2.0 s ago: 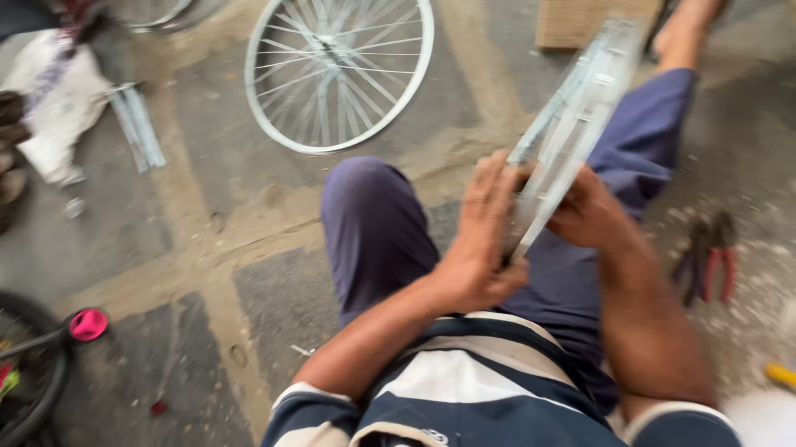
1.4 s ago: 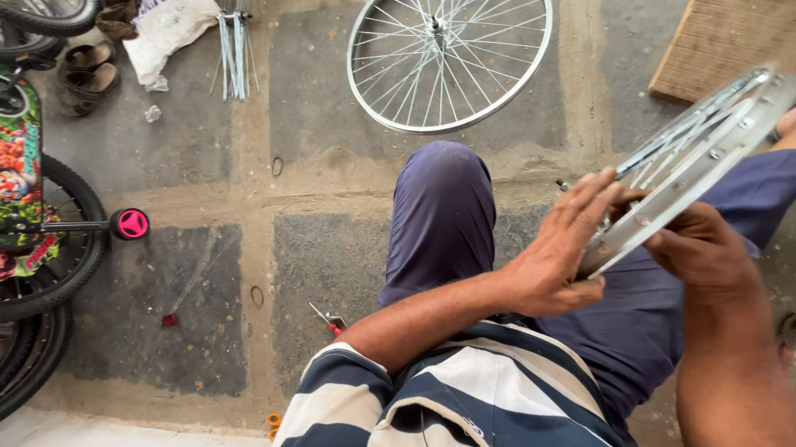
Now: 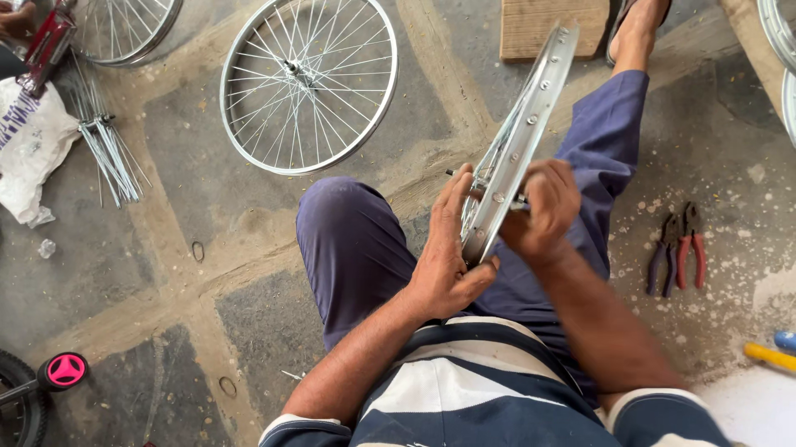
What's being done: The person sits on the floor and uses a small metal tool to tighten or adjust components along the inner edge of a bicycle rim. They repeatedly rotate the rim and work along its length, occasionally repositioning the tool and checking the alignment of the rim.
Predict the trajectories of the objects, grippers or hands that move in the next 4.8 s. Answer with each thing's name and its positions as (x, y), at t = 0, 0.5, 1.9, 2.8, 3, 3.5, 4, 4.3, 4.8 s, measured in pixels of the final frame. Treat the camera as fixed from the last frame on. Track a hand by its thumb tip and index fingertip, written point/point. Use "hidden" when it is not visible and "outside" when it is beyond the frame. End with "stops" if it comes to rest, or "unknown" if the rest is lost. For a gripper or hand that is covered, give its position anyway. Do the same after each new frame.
silver spoked bicycle wheel: (516, 149) (508, 153) (503, 144) (504, 152) (500, 154) (506, 154) (495, 177) (518, 160) (536, 179)
left hand: (484, 267)/(464, 177) (487, 266)/(455, 180) (496, 252)/(457, 170) (482, 265)/(451, 180) (481, 264)/(449, 180) (484, 269)/(455, 183) (500, 234)/(484, 138) (489, 270)/(486, 188) (509, 249)/(507, 181)
right hand: (482, 195)/(509, 182) (510, 202)/(496, 169) (500, 197)/(499, 168) (503, 190)/(480, 168) (495, 206)/(489, 167) (478, 211)/(482, 178) (511, 182)/(503, 176) (516, 221)/(516, 206) (510, 194)/(542, 187)

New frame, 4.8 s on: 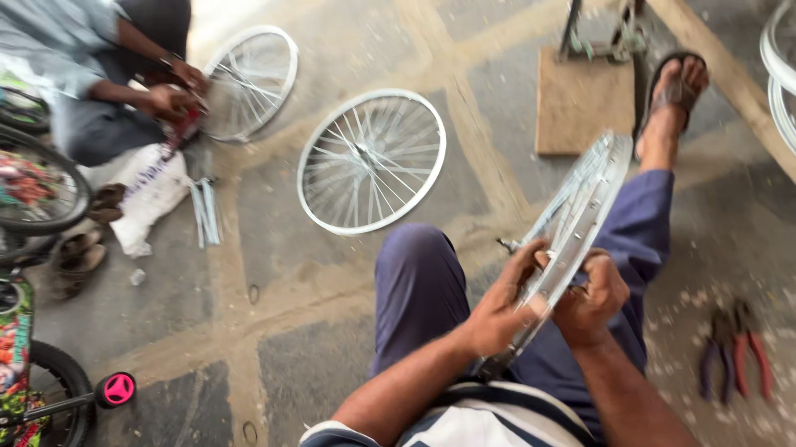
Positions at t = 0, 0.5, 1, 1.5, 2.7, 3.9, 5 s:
silver spoked bicycle wheel: (565, 248) (539, 254) (536, 256) (542, 255) (528, 238) (528, 243) (538, 249)
left hand: (538, 306)/(538, 247) (529, 249)/(548, 250) (518, 246)/(539, 246) (519, 266)/(541, 264) (519, 310)/(508, 235) (546, 284)/(520, 208) (519, 254)/(544, 254)
right hand: (543, 261)/(572, 257) (525, 260)/(540, 233) (514, 253)/(538, 236) (513, 274)/(534, 246) (548, 301)/(544, 284) (539, 273)/(533, 255) (527, 282)/(531, 241)

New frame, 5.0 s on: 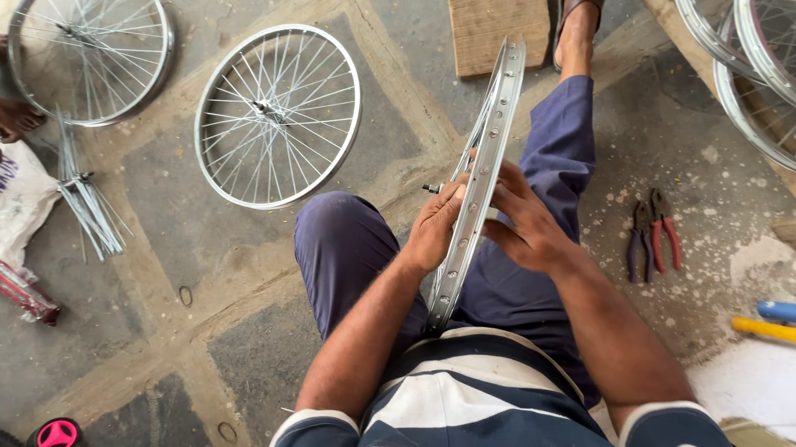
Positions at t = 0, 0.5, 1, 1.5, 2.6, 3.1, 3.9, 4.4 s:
silver spoked bicycle wheel: (476, 186) (480, 188) (472, 192) (466, 194) (466, 193) (457, 194) (447, 173) (444, 152)
small round metal spoke wrench: hidden (498, 207) (488, 213) (489, 199) (488, 193) (478, 186) (461, 176) (451, 180)
left hand: (458, 195)/(482, 188) (459, 195)/(481, 194) (448, 209)/(466, 190) (444, 199)/(464, 183) (448, 185)/(470, 171) (442, 158)/(467, 147) (426, 173)/(439, 160) (413, 189)/(435, 171)
right hand: (471, 226)/(468, 181) (451, 205)/(470, 176) (457, 204)/(472, 177) (452, 199)/(469, 176) (458, 191)/(474, 173) (447, 168)/(471, 154) (420, 181)/(455, 166) (431, 194)/(433, 161)

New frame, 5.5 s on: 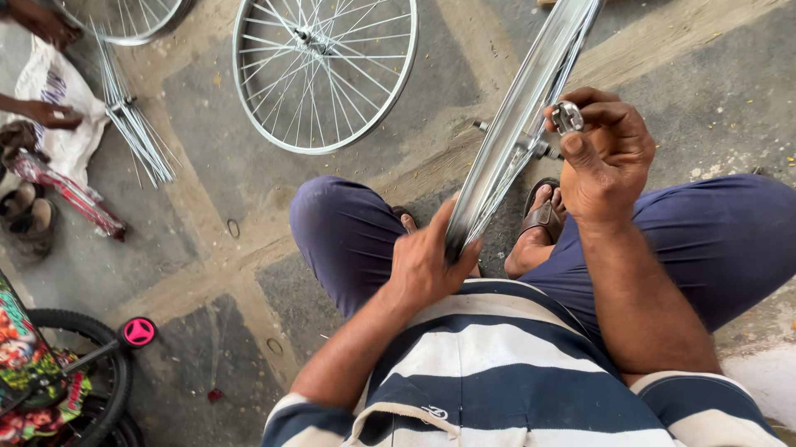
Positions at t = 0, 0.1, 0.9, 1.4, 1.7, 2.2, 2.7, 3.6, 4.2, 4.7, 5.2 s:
silver spoked bicycle wheel: (516, 130) (514, 119) (535, 103) (533, 115) (540, 105) (547, 105) (546, 108) (538, 102) (530, 98) (524, 92) (530, 89)
small round metal spoke wrench: (567, 118) (569, 115) (539, 145) (540, 158) (540, 166) hidden hidden (535, 149) (528, 151) hidden hidden
left hand: (486, 245)/(458, 188) (500, 215)/(471, 154) (504, 206)/(481, 144) (509, 219)/(476, 159) (519, 218)/(491, 160) (515, 221)/(497, 164) (517, 222)/(496, 168) (510, 219)/(486, 161) (507, 201)/(484, 146) stops
right hand: (570, 138)/(583, 114) (571, 134)/(587, 109) (532, 159)/(541, 135) (524, 170)/(508, 131) (490, 149)/(532, 157) (547, 167)/(512, 140) (501, 172)/(489, 137) (511, 159)/(526, 143) (495, 150)/(521, 127) (519, 147)/(506, 104) (518, 137)/(516, 116)

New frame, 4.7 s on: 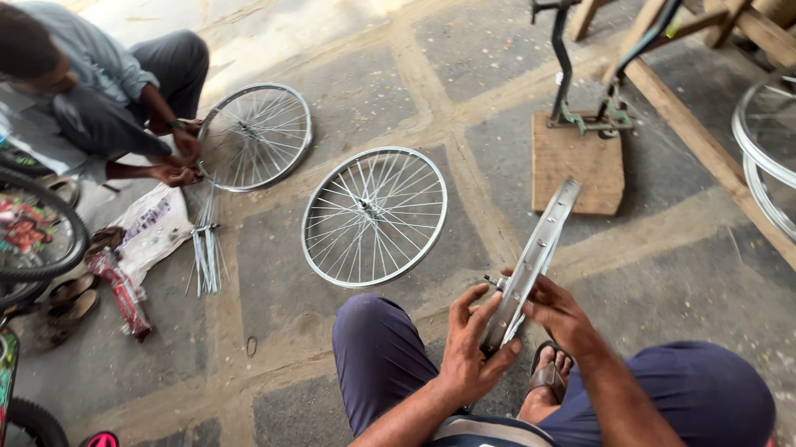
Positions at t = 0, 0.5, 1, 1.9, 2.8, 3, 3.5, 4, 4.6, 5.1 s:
silver spoked bicycle wheel: (527, 267) (532, 266) (538, 280) (543, 279) (545, 277) (542, 276) (549, 297) stops
left hand: (516, 345)/(497, 294) (520, 345)/(501, 295) (521, 359)/(505, 309) (528, 369)/(509, 314) (526, 371)/(507, 316) (522, 372)/(503, 318) (510, 362)/(508, 312) (524, 311)/(540, 295) (522, 295)/(541, 300) (525, 305)/(546, 299)
right hand: (526, 307)/(515, 275) (525, 302)/(522, 286) (532, 316)/(527, 290) (540, 324)/(523, 299) (546, 314)/(543, 300) (546, 303)/(550, 288) (520, 302)/(537, 287) (528, 317)/(541, 293) (529, 315)/(539, 283) (531, 308)/(546, 280)

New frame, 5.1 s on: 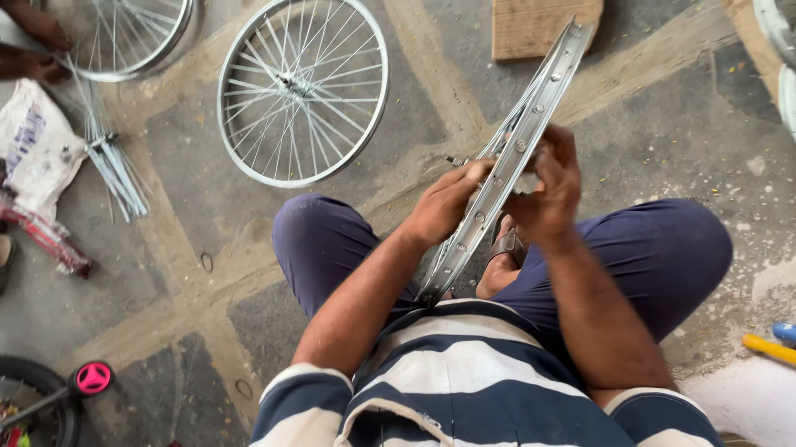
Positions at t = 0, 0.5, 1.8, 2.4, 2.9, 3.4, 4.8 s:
small round metal spoke wrench: (524, 183) (521, 184) (515, 187) (515, 195) (522, 190) (507, 174) (517, 194)
left hand: (478, 174)/(500, 164) (475, 170)/(499, 165) (469, 185)/(492, 167) (474, 189)/(497, 174) (470, 173)/(495, 155) (491, 222)/(474, 140) (473, 182)/(497, 160)
right hand: (482, 179)/(498, 144) (472, 176)/(498, 145) (466, 182)/(505, 154) (462, 195)/(494, 164) (490, 182)/(505, 163) (511, 172)/(507, 153) (487, 185)/(496, 161)

